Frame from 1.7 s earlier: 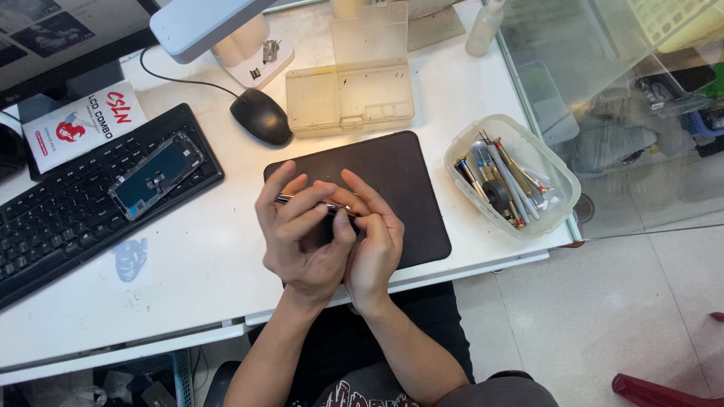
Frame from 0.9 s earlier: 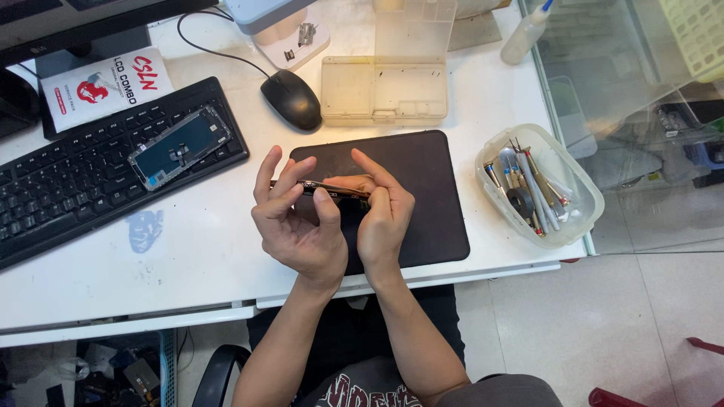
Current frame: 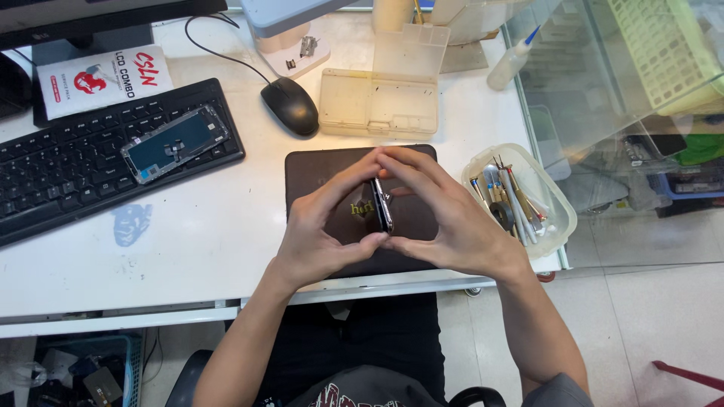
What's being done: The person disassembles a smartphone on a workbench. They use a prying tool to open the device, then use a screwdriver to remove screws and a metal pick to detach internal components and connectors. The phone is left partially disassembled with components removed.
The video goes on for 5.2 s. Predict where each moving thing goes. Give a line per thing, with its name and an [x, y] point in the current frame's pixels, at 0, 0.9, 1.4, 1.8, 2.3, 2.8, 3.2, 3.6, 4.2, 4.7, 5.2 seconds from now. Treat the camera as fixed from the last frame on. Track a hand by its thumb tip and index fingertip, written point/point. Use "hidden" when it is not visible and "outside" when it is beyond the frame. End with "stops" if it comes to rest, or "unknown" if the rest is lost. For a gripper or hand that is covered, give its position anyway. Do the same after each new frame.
black smartphone: [381, 206] [392, 224] [396, 231] [397, 228] [397, 220] [409, 230] [352, 227] [347, 235] stops
left hand: [382, 238]/[378, 167] [396, 257]/[389, 190] [398, 265]/[388, 198] [395, 260]/[394, 199] [389, 266]/[385, 187] [366, 259]/[339, 179] [348, 260]/[304, 175] [341, 263]/[325, 176] [340, 266]/[334, 180] [343, 266]/[337, 183] [343, 269]/[339, 187]
right hand: [387, 244]/[380, 157] [396, 259]/[388, 188] [402, 269]/[389, 195] [397, 260]/[393, 191] [392, 273]/[389, 178] [409, 259]/[456, 185] [370, 266]/[390, 204] [358, 278]/[349, 207] [356, 277]/[355, 213] stops

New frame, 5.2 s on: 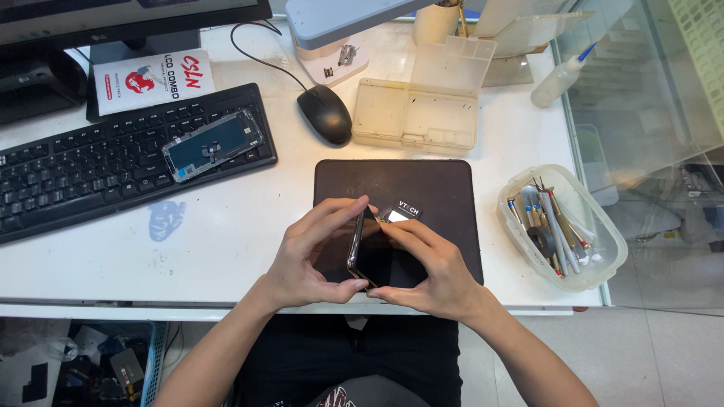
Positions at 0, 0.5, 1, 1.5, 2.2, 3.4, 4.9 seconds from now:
black smartphone: [376, 252] [375, 252] [377, 253] [377, 254] [378, 254] [371, 254] [372, 278]
left hand: [363, 285]/[366, 202] [363, 285]/[368, 202] [366, 286]/[370, 203] [367, 289]/[371, 208] [368, 288]/[374, 208] [360, 287]/[371, 204] [309, 261]/[355, 217]
right hand: [373, 298]/[379, 226] [375, 297]/[384, 225] [380, 299]/[387, 227] [380, 302]/[387, 229] [385, 303]/[392, 230] [394, 302]/[391, 230] [441, 298]/[411, 286]

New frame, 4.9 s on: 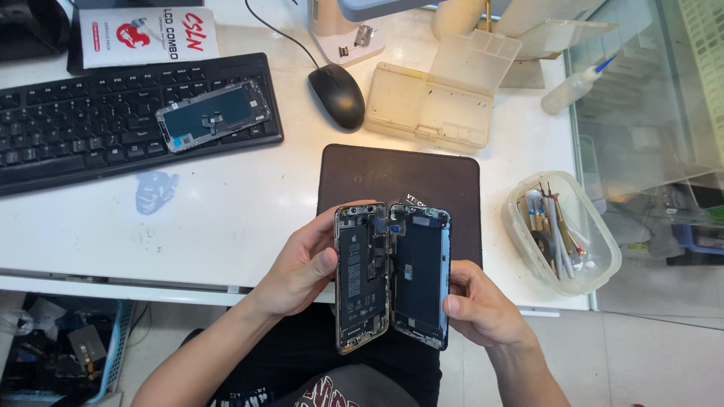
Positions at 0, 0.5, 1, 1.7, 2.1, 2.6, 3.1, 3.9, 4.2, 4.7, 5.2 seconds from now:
black smartphone: [385, 275] [383, 259] [349, 232] [349, 245] [391, 239] [396, 245] [404, 246] [397, 243] [397, 247] [401, 241] [403, 244]
VTECH metal prying card: [412, 209] [412, 209] [412, 209] [412, 212] [352, 144] [342, 157] stops
gold screwdriver with dark cap: hidden hidden hidden hidden hidden hidden hidden [544, 233] [498, 248] [600, 192] hidden
left hand: [328, 254]/[370, 209] [359, 254]/[366, 196] [338, 251]/[324, 181] [332, 283]/[329, 220] [375, 270]/[374, 208] [374, 274]/[372, 215] [383, 264]/[387, 215] [367, 222]/[397, 203] [369, 224]/[396, 203] [368, 218]/[404, 196] [366, 213]/[410, 192]
right hand: [452, 300]/[417, 284] [414, 286]/[396, 245] [401, 227]/[416, 169] [411, 212]/[425, 191] [347, 142]/[355, 124] [532, 278]/[574, 246] [555, 228]/[587, 190] [538, 229]/[557, 229] [503, 260]/[524, 256] [602, 190]/[615, 184] [570, 217]/[577, 211]

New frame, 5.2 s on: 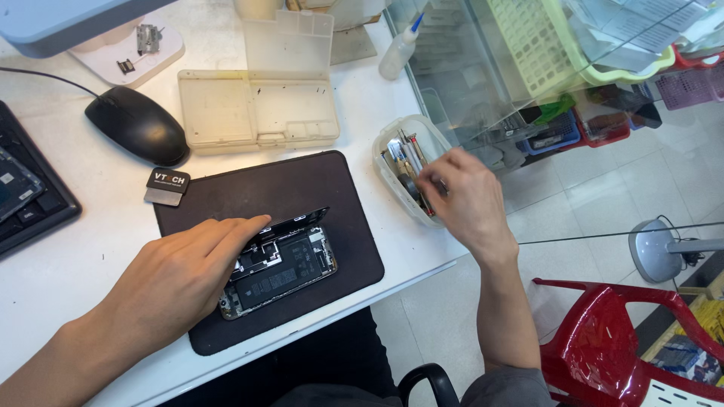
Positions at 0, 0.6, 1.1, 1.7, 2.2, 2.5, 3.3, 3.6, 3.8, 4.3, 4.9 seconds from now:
black smartphone: [278, 271] [282, 274] [277, 275] [263, 281] [262, 280] [262, 281] [258, 283] [253, 283] [249, 285] [263, 281] [262, 279]
gold screwdriver with red band: hidden hidden [446, 192] [335, 238] [297, 250] [294, 251] [281, 260] [266, 260] [263, 265] [276, 258] [293, 258]
left hand: [220, 256]/[263, 213] [244, 252]/[265, 218] [243, 252]/[262, 216] [223, 260]/[249, 212] [233, 274]/[253, 226] [237, 287]/[255, 226] [231, 271]/[254, 227] [232, 264]/[249, 221] [229, 264]/[250, 219] [238, 275]/[251, 252] [240, 279]/[253, 250]
right hand: [422, 179]/[426, 171] [419, 210]/[431, 212] [447, 198]/[451, 189] [328, 247]/[342, 195] [295, 262]/[299, 229] [294, 260]/[297, 229] [278, 274]/[277, 248] [269, 265]/[255, 247] [269, 262]/[247, 251] [289, 256]/[261, 236] [306, 257]/[311, 224]

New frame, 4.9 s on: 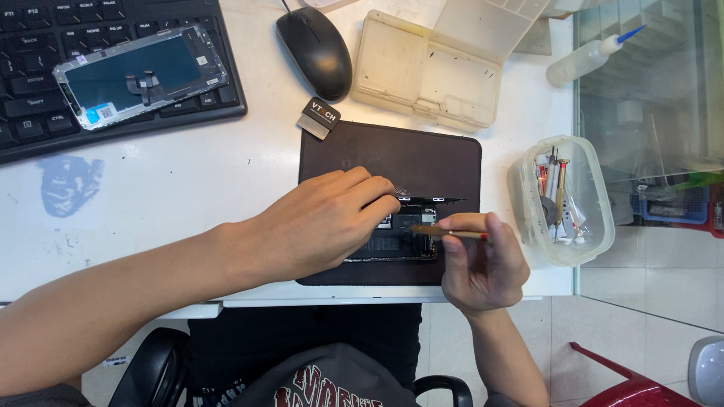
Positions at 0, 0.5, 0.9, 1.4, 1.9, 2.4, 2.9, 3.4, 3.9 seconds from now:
gold screwdriver with red band: [446, 232] [450, 212] [452, 225] [417, 223] [407, 228] [400, 226] [399, 227] [403, 231] [465, 227]
left hand: [367, 225]/[389, 204] [385, 236]/[386, 211] [385, 228]/[388, 210] [384, 229]/[385, 212] [369, 228]/[382, 214] [371, 228]/[383, 210] [377, 231]/[383, 216] [381, 234]/[382, 219] [386, 233]/[381, 217]
right hand: [449, 235]/[494, 210] [455, 214]/[501, 176] [456, 224]/[505, 197] [410, 221]/[436, 200] [392, 230]/[415, 210] [389, 230]/[406, 207] [406, 229]/[407, 210] [392, 237]/[418, 213] [466, 227]/[534, 195]

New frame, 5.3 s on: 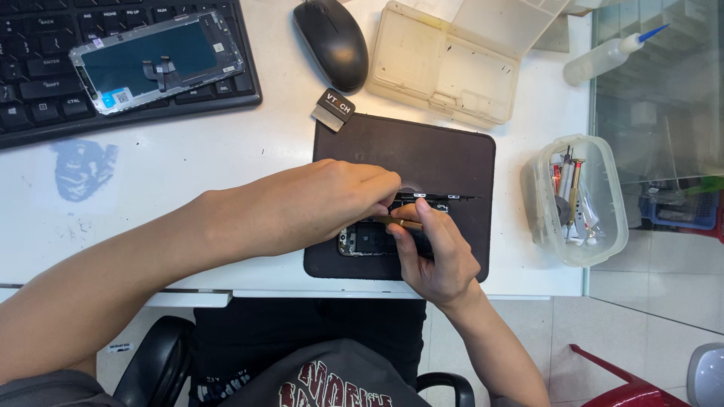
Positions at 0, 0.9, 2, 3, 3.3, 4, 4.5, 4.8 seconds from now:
gold screwdriver with red band: [398, 222] [392, 217] [478, 225] [399, 230] [398, 226] [388, 224] hidden hidden
left hand: [384, 217]/[374, 211] [355, 219]/[381, 209] [376, 226]/[374, 215] [363, 218]/[372, 215] [370, 221]/[376, 215] [353, 222]/[372, 215] stops
right hand: [392, 225]/[421, 202] [384, 218]/[394, 202] [468, 225]/[549, 202] [392, 231]/[421, 211] [386, 228]/[414, 206] [370, 231]/[392, 210] [369, 233]/[379, 213] [376, 226]/[378, 207]

